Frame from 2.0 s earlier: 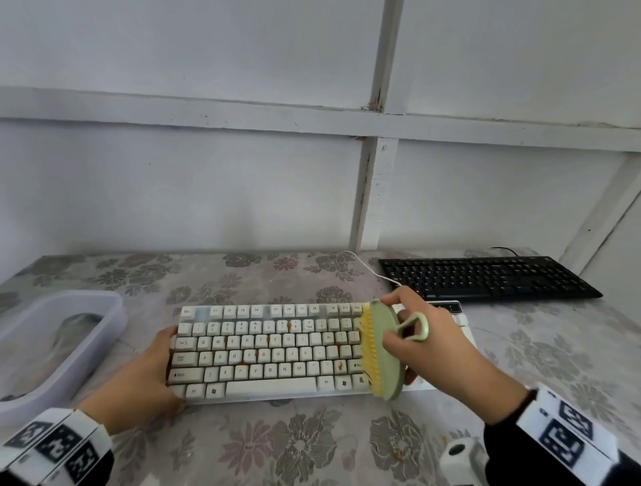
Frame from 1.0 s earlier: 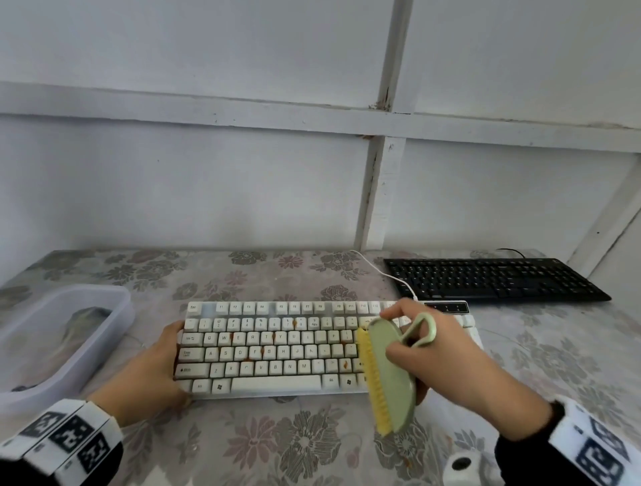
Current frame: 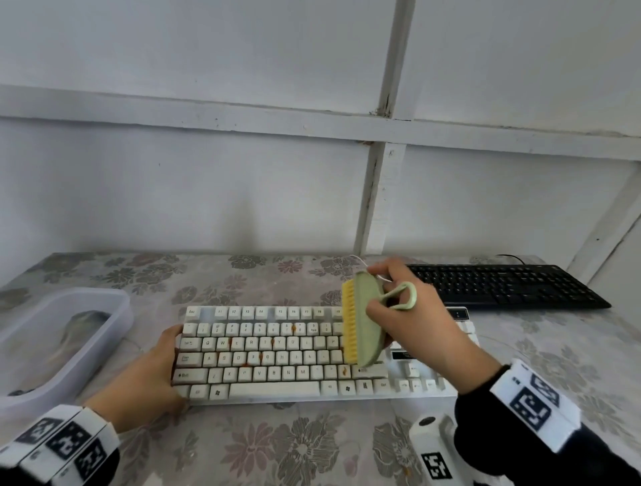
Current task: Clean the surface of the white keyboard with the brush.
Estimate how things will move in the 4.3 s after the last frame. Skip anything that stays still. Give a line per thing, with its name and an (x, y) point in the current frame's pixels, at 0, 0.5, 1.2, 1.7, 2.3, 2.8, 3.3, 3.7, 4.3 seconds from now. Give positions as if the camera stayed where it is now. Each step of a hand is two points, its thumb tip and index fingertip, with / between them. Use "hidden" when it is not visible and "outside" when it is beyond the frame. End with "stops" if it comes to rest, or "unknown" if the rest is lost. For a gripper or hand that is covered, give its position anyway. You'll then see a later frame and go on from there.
green brush with yellow bristles: (364, 319) (368, 351) (366, 346) (344, 379) (336, 373) (326, 322) (335, 344) (326, 389) (309, 353)
left hand: (215, 401)/(202, 325) (216, 395)/(201, 323) (202, 397)/(197, 324) (211, 394)/(200, 323) (208, 394)/(201, 323) (205, 394)/(198, 321) stops
right hand: (371, 304)/(362, 279) (375, 327)/(363, 302) (374, 320)/(360, 295) (349, 358)/(337, 336) (343, 356)/(335, 336) (334, 305)/(326, 283) (344, 315)/(335, 294) (329, 362)/(316, 343) (314, 336)/(306, 315)

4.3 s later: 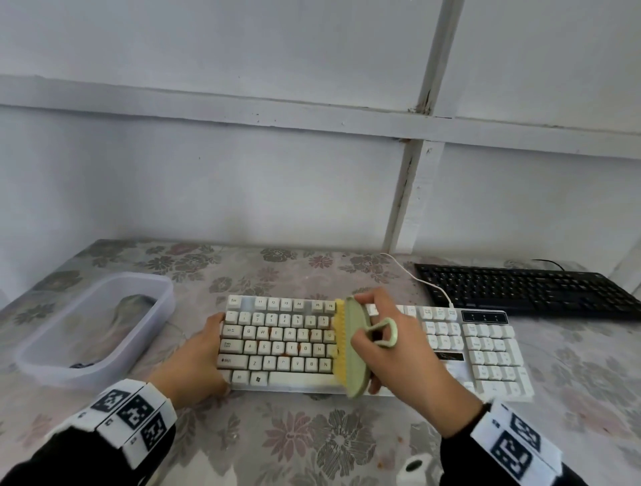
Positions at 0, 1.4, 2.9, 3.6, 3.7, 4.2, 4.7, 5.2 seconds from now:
green brush with yellow bristles: (353, 347) (335, 355) (315, 384) (313, 403) (317, 392) (297, 352) (303, 308) (303, 358)
right hand: (357, 330)/(350, 309) (337, 337)/(331, 315) (321, 359)/(314, 337) (316, 367)/(304, 348) (321, 348)/(308, 329) (299, 333)/(292, 311) (310, 291)/(306, 271) (308, 323)/(296, 302)

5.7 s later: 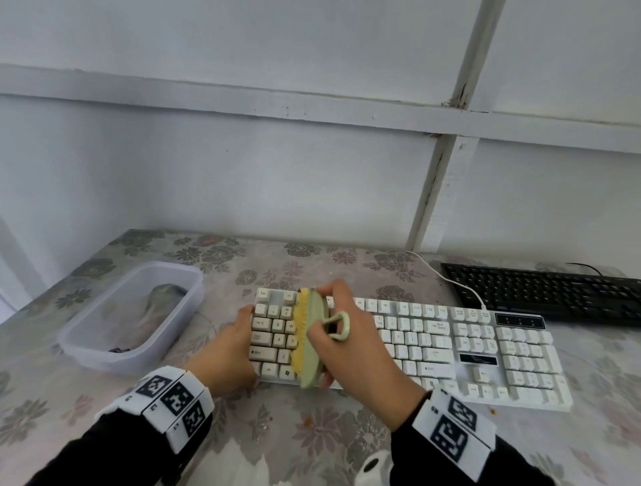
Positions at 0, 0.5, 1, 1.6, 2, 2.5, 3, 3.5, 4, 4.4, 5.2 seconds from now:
green brush with yellow bristles: (311, 338) (317, 294) (319, 380) (310, 278) (290, 360) (291, 314) (299, 347) (273, 328) (286, 290) (265, 380) (248, 290)
right hand: (312, 320)/(308, 300) (326, 278)/(321, 256) (321, 343)/(313, 322) (319, 271)/(319, 239) (298, 349)/(286, 318) (298, 300)/(290, 272) (310, 323)/(295, 291) (278, 315)/(270, 285) (303, 279)/(292, 243) (275, 359)/(262, 326) (245, 293)/(245, 284)

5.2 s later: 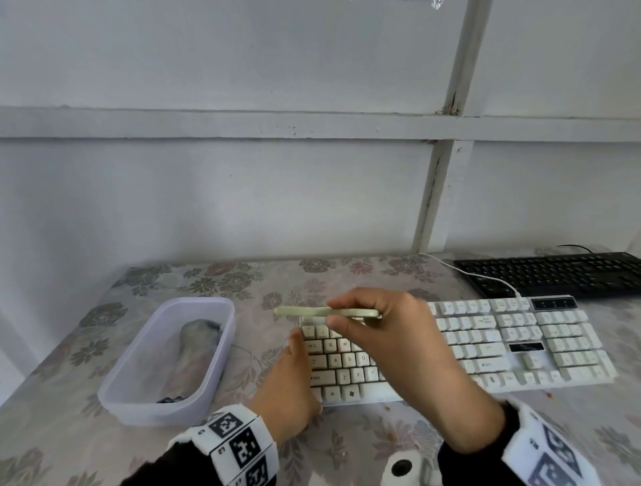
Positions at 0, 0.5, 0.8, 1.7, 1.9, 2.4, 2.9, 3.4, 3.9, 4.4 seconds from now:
green brush with yellow bristles: (325, 312) (364, 325) (383, 312) (444, 313) (458, 309) (497, 306) (557, 306) (621, 301) (634, 300) (355, 331)
left hand: (327, 395)/(306, 323) (321, 387)/(312, 321) (323, 389)/(311, 323) (329, 385)/(319, 324) (337, 387)/(319, 323) (350, 398)/(335, 323) (353, 398)/(338, 325) (344, 394)/(333, 324) (325, 405)/(321, 321) (329, 401)/(313, 328)
right hand: (323, 315)/(320, 306) (372, 321)/(380, 328) (383, 305)/(393, 311) (448, 308)/(458, 313) (470, 307)/(481, 310) (506, 304)/(518, 306) (566, 298)/(580, 297) (637, 280)/outside (637, 272)/outside (342, 331)/(351, 320)

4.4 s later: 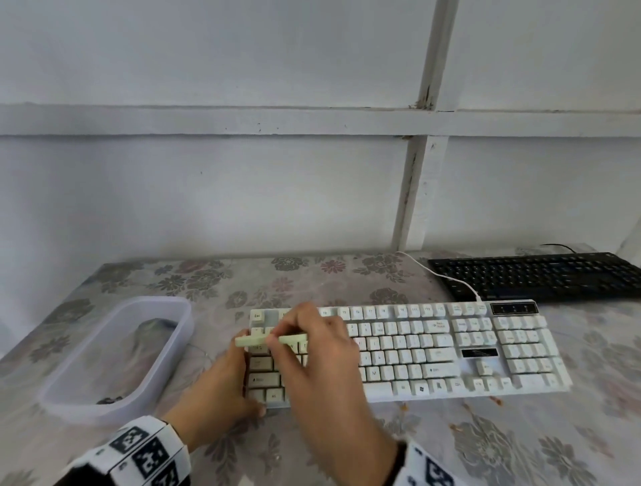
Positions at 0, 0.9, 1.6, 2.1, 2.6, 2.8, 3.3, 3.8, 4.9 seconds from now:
green brush with yellow bristles: (274, 340) (292, 343) (370, 342) (404, 339) (467, 332) (471, 334) (537, 329) (575, 329) (291, 363)
right hand: (264, 339)/(268, 329) (295, 348)/(298, 340) (376, 351)/(384, 352) (412, 347)/(423, 350) (478, 342)/(495, 346) (482, 341)/(498, 343) (564, 326)/(558, 322) (611, 325)/(601, 316) (292, 389)/(294, 377)

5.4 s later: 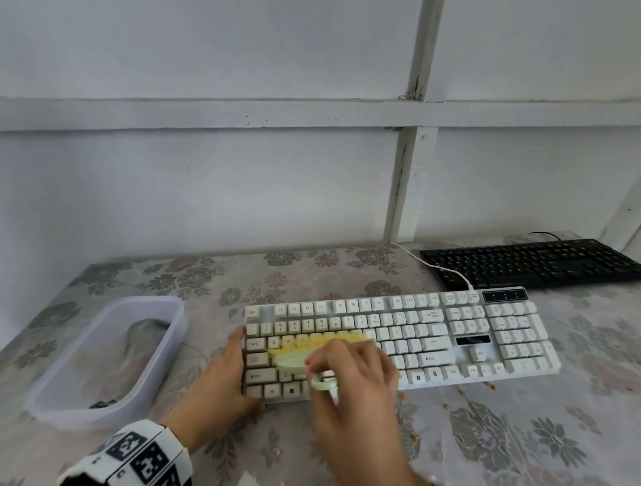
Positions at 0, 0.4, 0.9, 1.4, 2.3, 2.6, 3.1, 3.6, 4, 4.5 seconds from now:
green brush with yellow bristles: (312, 354) (318, 354) (381, 352) (424, 344) (513, 331) (550, 330) (399, 349) (324, 355) (340, 371) (321, 369)
right hand: (315, 384)/(316, 373) (319, 386)/(320, 379) (385, 366)/(393, 366) (430, 352)/(446, 356) (526, 328)/(538, 326) (565, 321)/(573, 318) (387, 359)/(398, 348) (325, 388)/(323, 368) (333, 402)/(332, 390) (319, 395)/(322, 388)

